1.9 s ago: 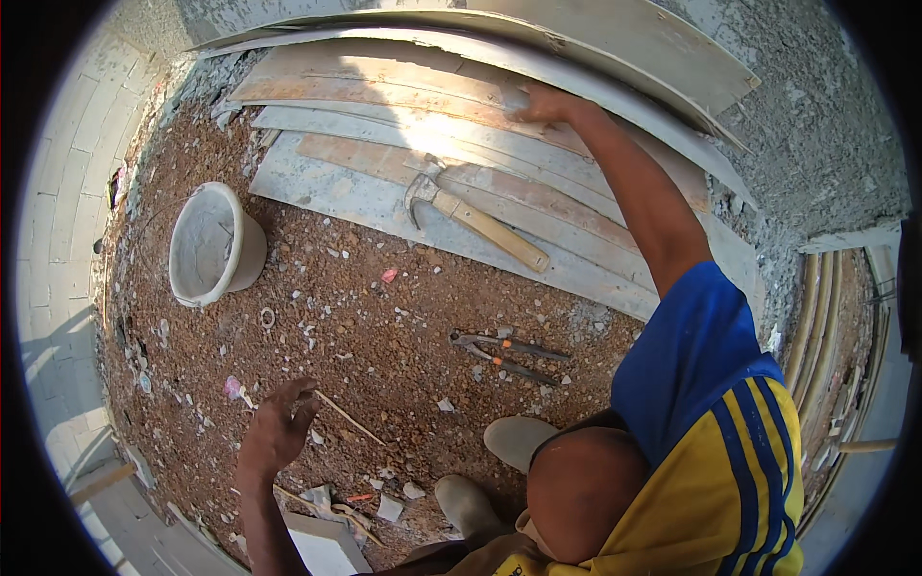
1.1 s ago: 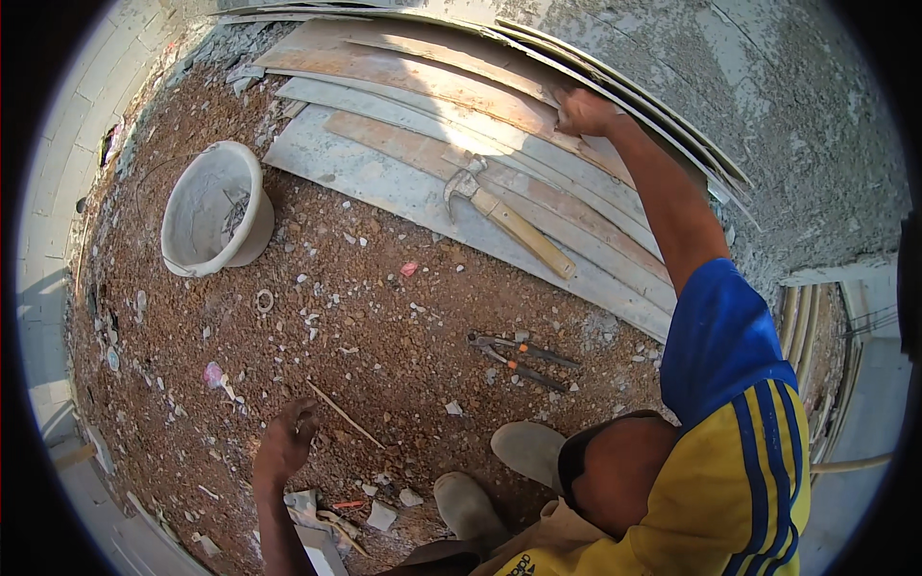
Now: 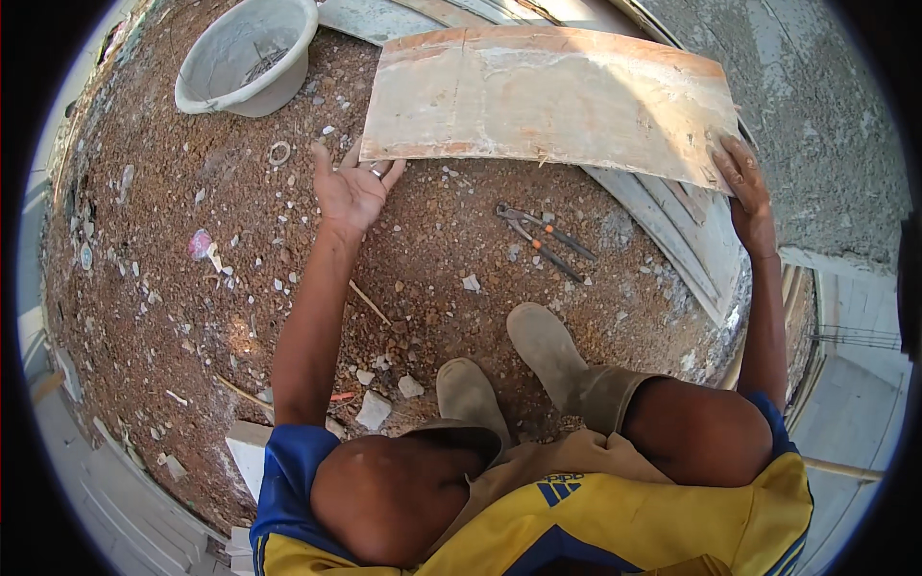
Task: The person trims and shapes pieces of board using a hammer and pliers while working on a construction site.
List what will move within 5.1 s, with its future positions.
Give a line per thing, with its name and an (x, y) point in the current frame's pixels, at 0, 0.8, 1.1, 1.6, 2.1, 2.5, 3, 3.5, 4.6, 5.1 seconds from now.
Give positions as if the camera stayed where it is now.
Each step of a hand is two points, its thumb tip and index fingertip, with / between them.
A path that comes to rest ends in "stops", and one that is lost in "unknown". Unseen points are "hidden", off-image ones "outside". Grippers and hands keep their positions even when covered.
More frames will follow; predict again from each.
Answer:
worn plywood board with reddish edge: (547, 98) (432, 174) (372, 178) (387, 221) (338, 228) (344, 211) (346, 216) (361, 219) (359, 200) (367, 211)
claw hammer with wooden handle: (541, 113) (541, 113) (546, 97) (591, 165) (597, 234) (493, 249) (502, 256) (449, 307) (558, 69) (545, 102)
left hand: (313, 139)/(374, 133) (291, 311)/(296, 298) (302, 348)/(297, 331) (313, 317)/(332, 297) (317, 317)/(321, 291) (324, 276)/(332, 258) (330, 275)/(337, 258) (345, 279)/(348, 263) (334, 324)/(335, 311) (331, 337)/(335, 322)
right hand: (728, 175)/(712, 147) (560, 163)/(578, 138) (546, 124)/(562, 102) (582, 177)/(581, 170) (599, 270)/(587, 253) (503, 293)/(500, 261) (493, 307)/(478, 259) (468, 300)/(452, 271) (537, 56)/(540, 62) (525, 92)/(533, 96)

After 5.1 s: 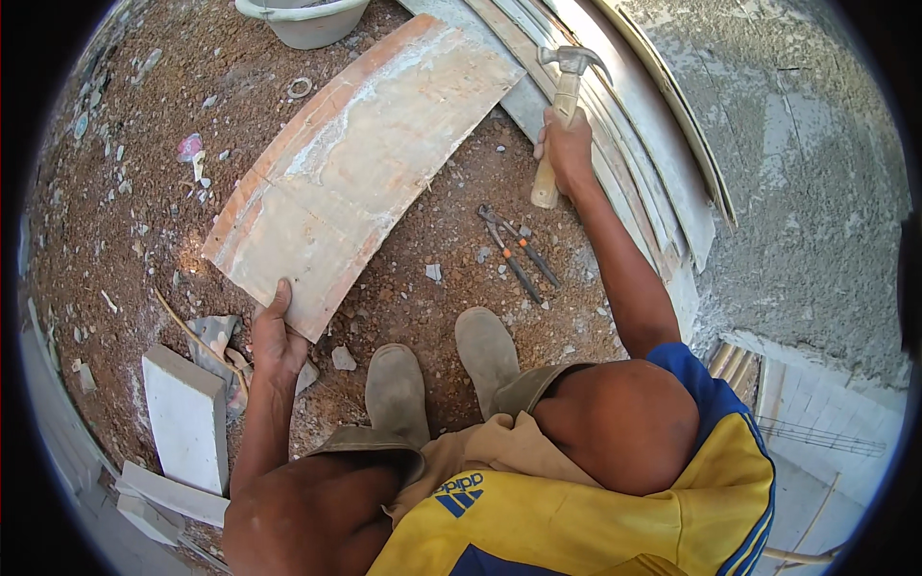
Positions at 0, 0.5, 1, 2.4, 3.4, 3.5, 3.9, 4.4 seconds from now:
worn plywood board with reddish edge: (360, 166) (320, 170) (293, 172) (303, 151) (274, 178) (270, 173) (278, 189) (270, 175)
claw hammer with wooden handle: (560, 118) (580, 157) (569, 173) stops
pliers with black and orange handles: (516, 249) (516, 249) (519, 237) (322, 336) (310, 291) (311, 277) (330, 289) (326, 274)
left hand: (282, 276)/(289, 266) (254, 275)/(271, 255) (239, 275)/(253, 259) (241, 271)/(250, 259) (246, 305)/(234, 268) (246, 288)/(236, 257) (254, 299)/(246, 265) (254, 274)/(238, 243)
right hand: (544, 105)/(550, 111) (545, 179)/(570, 148) (521, 254)/(525, 232) (356, 349)/(331, 339) (322, 312)/(317, 295) (328, 297)/(322, 277) (368, 300)/(340, 273) (357, 297)/(339, 267)

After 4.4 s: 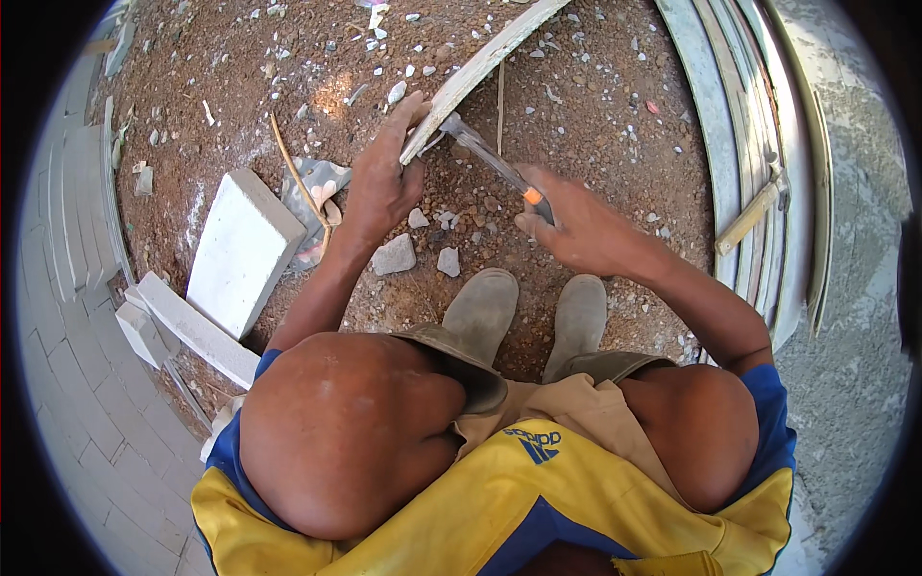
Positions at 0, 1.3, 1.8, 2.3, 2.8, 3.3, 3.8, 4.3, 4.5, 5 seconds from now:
worn plywood board with reddish edge: (493, 55) (515, 60) (538, 57) (570, 44) (492, 78) (486, 82) (486, 79) (526, 58) (520, 61) (517, 65)
pliers with black and orange handles: (511, 176) (587, 105) hidden outside (694, 115) (690, 112) (688, 106) (642, 82) (615, 74) (641, 72)
left hand: (421, 136)/(425, 99) (397, 163)/(400, 142) (405, 168)/(401, 144) (422, 169)/(412, 98) (319, 191)/(324, 161) (312, 194)/(317, 167) (309, 193)/(311, 167) (516, 71)/outside (523, 46)/(489, 14) (529, 43)/(499, 12)
right hand: (526, 213)/(518, 176) (622, 107)/(594, 79) outside outside (692, 132)/(671, 110) (683, 134)/(665, 112) (683, 132)/(676, 115) (604, 94)/(611, 101) (594, 87)/(604, 85) (635, 82)/(639, 67)

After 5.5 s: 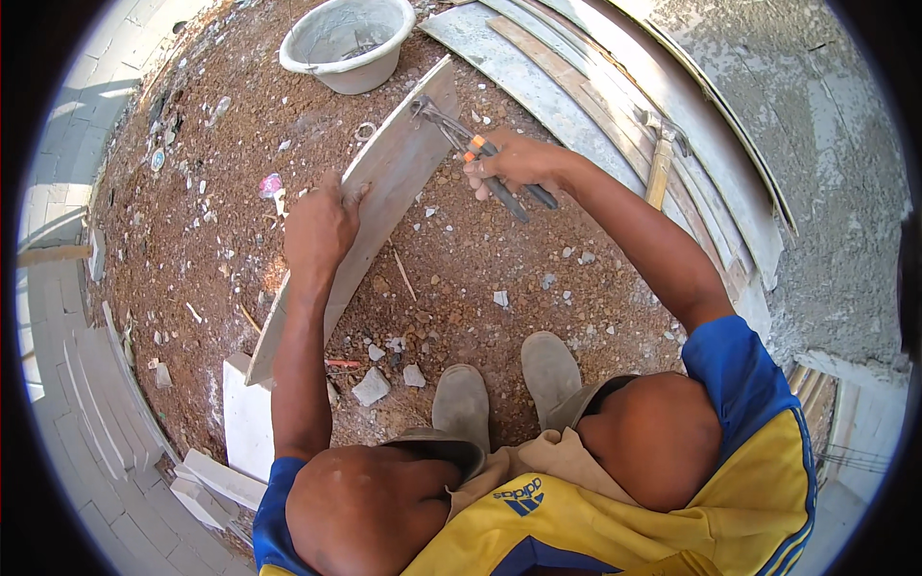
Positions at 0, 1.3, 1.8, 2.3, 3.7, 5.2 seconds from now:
worn plywood board with reddish edge: (363, 206) (382, 205) (353, 205) (277, 202) (672, 72) (672, 72)
pliers with black and orange handles: (477, 150) outside (546, 235) (563, 249) (547, 246) (636, 140)
left hand: (363, 183)/(333, 187) (367, 185)/(338, 193) (325, 194)/(301, 189) (187, 225)/(190, 218) (408, 291)/(406, 278) (442, 344)/(435, 324)
right hand: (467, 165)/(472, 172) (436, 2)/outside (531, 250)/(542, 227) (435, 281)/(430, 224) (560, 278)/(575, 246) (637, 166)/(644, 145)

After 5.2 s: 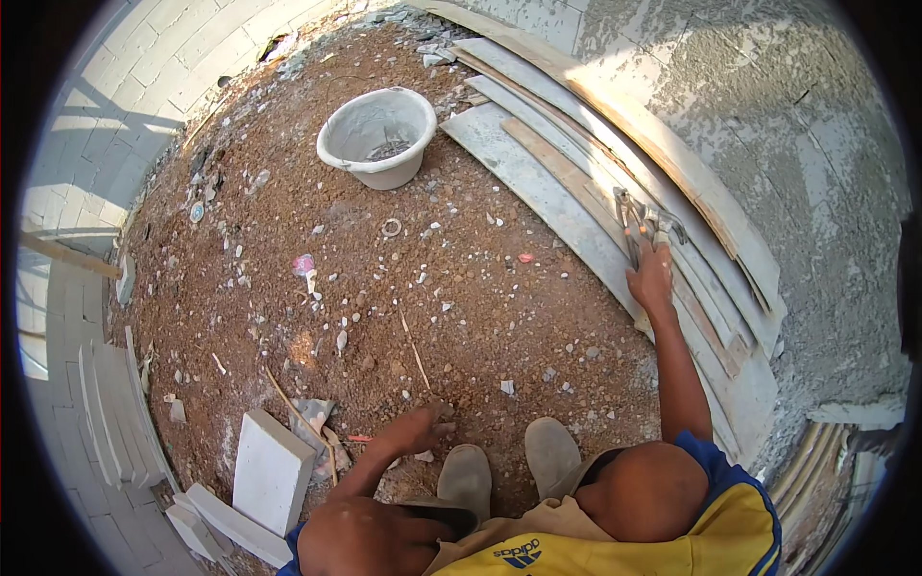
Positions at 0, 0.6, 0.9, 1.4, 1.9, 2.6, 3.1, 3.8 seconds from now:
claw hammer with wooden handle: (661, 242) (661, 242) (661, 242) (661, 242) (666, 249) (670, 256) (665, 256) (578, 327)
pliers with black and orange handles: (635, 235) (632, 232) (632, 232) hidden hidden hidden hidden (565, 296)
left hand: (451, 425)/(446, 407) (378, 212)/(358, 206) (395, 214)/(371, 209) (401, 223)/(376, 216) (401, 224)/(377, 218) (404, 218)/(381, 208) (405, 213)/(382, 204) (364, 317)/(366, 291)
right hand: (638, 258)/(644, 238) (523, 205)/(521, 187) (463, 115)/(456, 106) (446, 100)/(446, 98) (409, 90)/(397, 83) (650, 298)/(679, 261) (659, 280)/(674, 243) (593, 341)/(599, 315)

